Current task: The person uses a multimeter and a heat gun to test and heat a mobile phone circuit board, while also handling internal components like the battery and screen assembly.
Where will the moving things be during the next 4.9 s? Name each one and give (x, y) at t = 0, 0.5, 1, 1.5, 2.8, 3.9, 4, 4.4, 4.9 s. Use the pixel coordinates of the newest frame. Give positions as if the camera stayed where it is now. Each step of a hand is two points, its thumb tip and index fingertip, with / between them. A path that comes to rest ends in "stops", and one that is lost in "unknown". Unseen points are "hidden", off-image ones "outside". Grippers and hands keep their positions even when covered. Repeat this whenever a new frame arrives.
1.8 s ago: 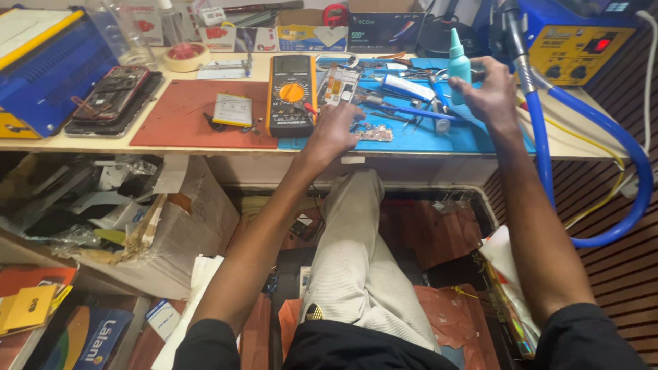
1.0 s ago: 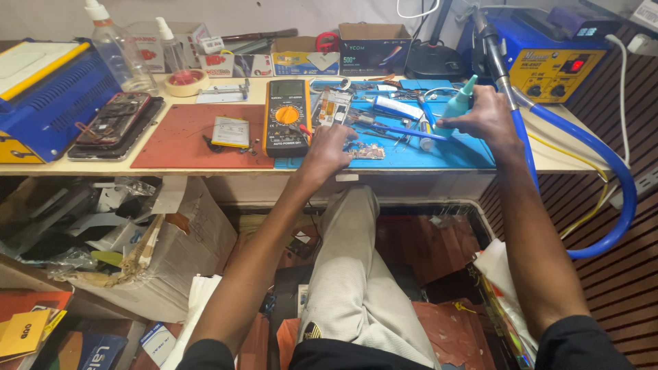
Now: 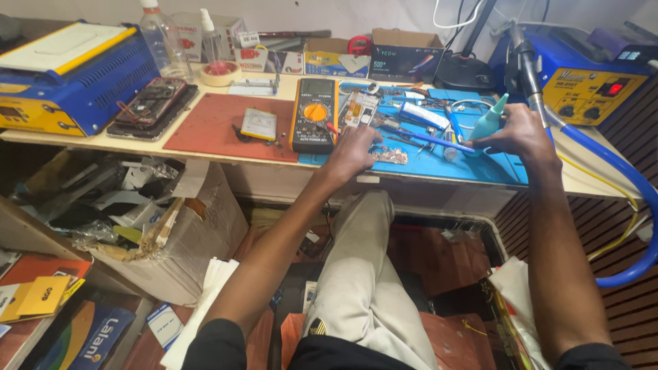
blue-handled brush: (434, 141) (434, 141) (434, 141) (434, 141) (412, 145) (405, 145) (414, 140) (417, 151) (415, 155)
left hand: (370, 153)/(380, 138) (372, 156)/(380, 140) (374, 154)/(381, 139) (372, 154)/(383, 139) (388, 161)/(373, 140) (389, 160)/(373, 128) (390, 158)/(373, 129) (387, 162)/(376, 147) (370, 150)/(378, 146)
right hand: (471, 147)/(489, 126) (472, 140)/(490, 121) (475, 135)/(497, 114) (504, 94)/(510, 72) (424, 151)/(417, 140) (422, 153)/(411, 141) (427, 147)/(415, 135) (437, 158)/(426, 148) (435, 162)/(422, 150)

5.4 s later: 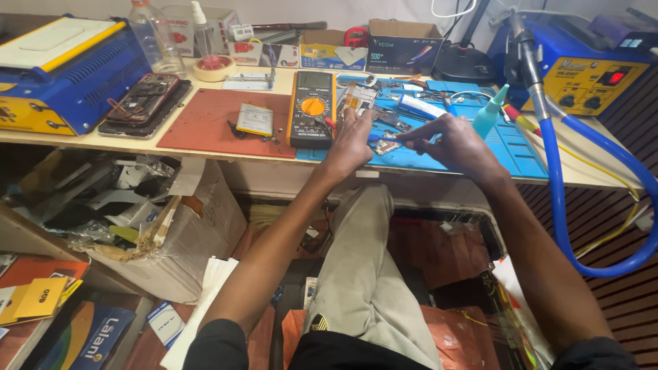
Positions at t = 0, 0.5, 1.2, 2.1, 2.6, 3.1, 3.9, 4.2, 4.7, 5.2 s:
blue-handled brush: (397, 140) (419, 142) (452, 123) (429, 121) stops
black heat gun with blue hose: (527, 56) (527, 56) (527, 56) (527, 56) (537, 54) (549, 48) (559, 41) (488, 107) (442, 95) (456, 84)
left hand: (363, 142)/(373, 113) (382, 160)/(386, 135) (400, 155)/(388, 141) (398, 149)/(386, 137) (400, 152)/(388, 139) (401, 149)/(389, 136) (413, 127)/(411, 98) (444, 131)/(440, 77) (408, 110)/(406, 83) (432, 116)/(415, 87)
right hand: (409, 145)/(399, 135) (446, 149)/(428, 137) (466, 134)/(450, 118) (528, 72)/(535, 71) (538, 91)/(554, 72) (559, 82)/(569, 64) (621, 66)/(611, 48) (545, 111)/(535, 87) (505, 146)/(515, 145) (439, 88)/(444, 52)

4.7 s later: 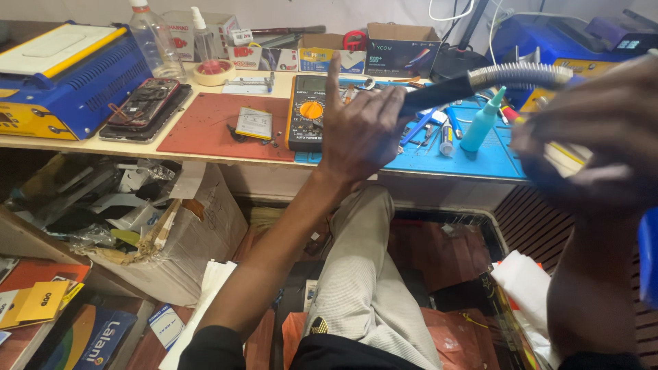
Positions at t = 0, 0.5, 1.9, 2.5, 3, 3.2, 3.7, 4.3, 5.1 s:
black heat gun with blue hose: (427, 98) (434, 86) (454, 85) (451, 85) (456, 83) (456, 80) (455, 83) (443, 88) (445, 88)
left hand: (403, 112)/(400, 87) (426, 118)/(409, 90) (374, 166)/(375, 132) (370, 168)/(371, 135) (371, 170)/(363, 145) stops
right hand: (496, 148)/(505, 147) (431, 91)/(436, 56) (464, 69)/(480, 38) (459, 68)/(469, 40) (463, 67)/(480, 38) (464, 65)/(480, 36) (465, 64)/(473, 37) (456, 69)/(475, 34) (451, 72)/(464, 42)

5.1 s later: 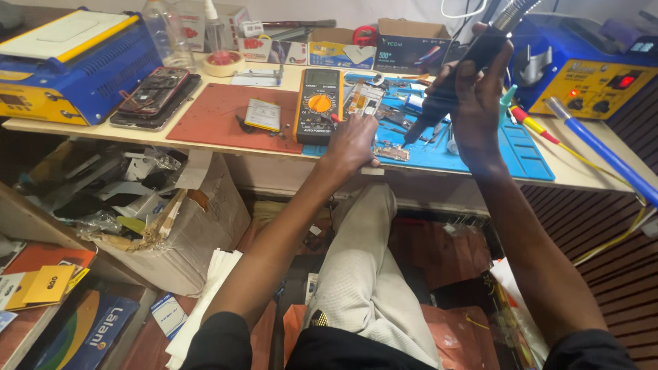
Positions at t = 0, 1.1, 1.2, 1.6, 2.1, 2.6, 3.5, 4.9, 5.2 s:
black heat gun with blue hose: (458, 81) (462, 87) (463, 84) (465, 83) (460, 85) (455, 86) (441, 85) (460, 85) (461, 80)
left hand: (378, 163)/(367, 138) (379, 165)/(368, 141) (380, 165)/(368, 142) (379, 165)/(368, 141) (379, 164)/(367, 140) (379, 165)/(368, 139) (380, 163)/(368, 139) (387, 156)/(379, 141) (489, 151)/(494, 80)
right hand: (464, 65)/(478, 35) (469, 70)/(484, 42) (466, 67)/(487, 38) (468, 68)/(496, 39) (466, 66)/(488, 38) (462, 67)/(479, 42) (449, 68)/(466, 43) (466, 70)/(490, 37) (485, 64)/(504, 39)

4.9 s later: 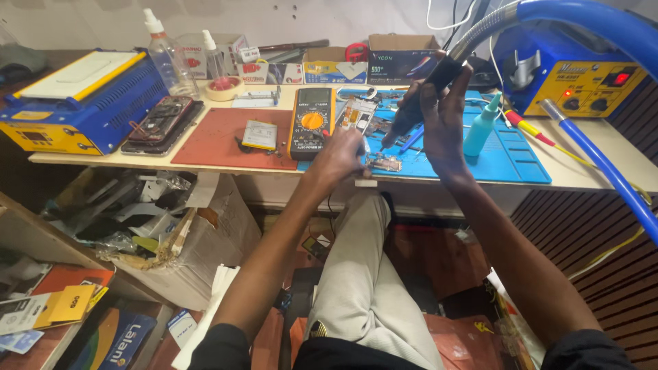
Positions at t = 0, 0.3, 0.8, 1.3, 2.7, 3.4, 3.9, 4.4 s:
black heat gun with blue hose: (424, 98) (427, 92) (419, 83) (424, 118) (416, 93) (415, 101) (412, 102) (430, 97)
left hand: (366, 167)/(357, 152) (418, 163)/(416, 98) (608, 183)/(608, 147) (595, 135)/(576, 133) (374, 184)/(365, 140) (370, 182)/(357, 145) (370, 180)/(360, 144) (373, 181)/(369, 129)
right hand: (426, 84)/(449, 52) (445, 78)/(465, 52) (434, 79)/(464, 48) (426, 74)/(452, 43) (420, 82)/(435, 47) (416, 90)/(432, 64) (413, 91)/(429, 65) (436, 95)/(458, 66)

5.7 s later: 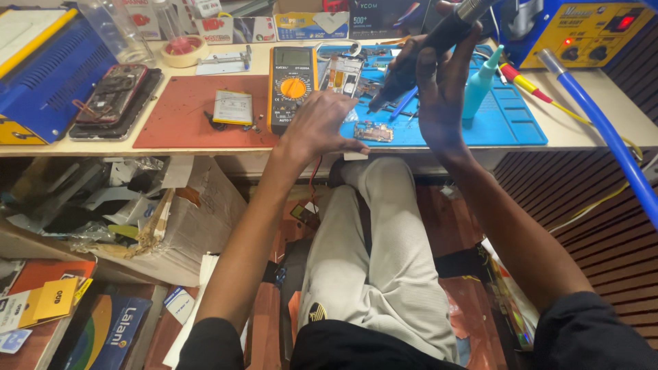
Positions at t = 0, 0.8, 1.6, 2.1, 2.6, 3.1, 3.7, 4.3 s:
black heat gun with blue hose: (422, 58) (409, 66) (400, 69) (410, 64) (409, 69) (419, 64) (409, 66) (412, 64)
left hand: (364, 156)/(351, 114) (364, 157)/(351, 108) (359, 159)/(346, 115) (362, 156)/(350, 100) (361, 160)/(332, 122) (363, 161)/(346, 122) (362, 160)/(343, 126) (359, 160)/(338, 116)
right hand: (424, 54)/(453, 13) (412, 60)/(437, 18) (406, 62)/(430, 22) (413, 57)/(434, 16) (411, 62)/(427, 21) (424, 51)/(442, 12) (420, 54)/(430, 18) (423, 53)/(435, 19)

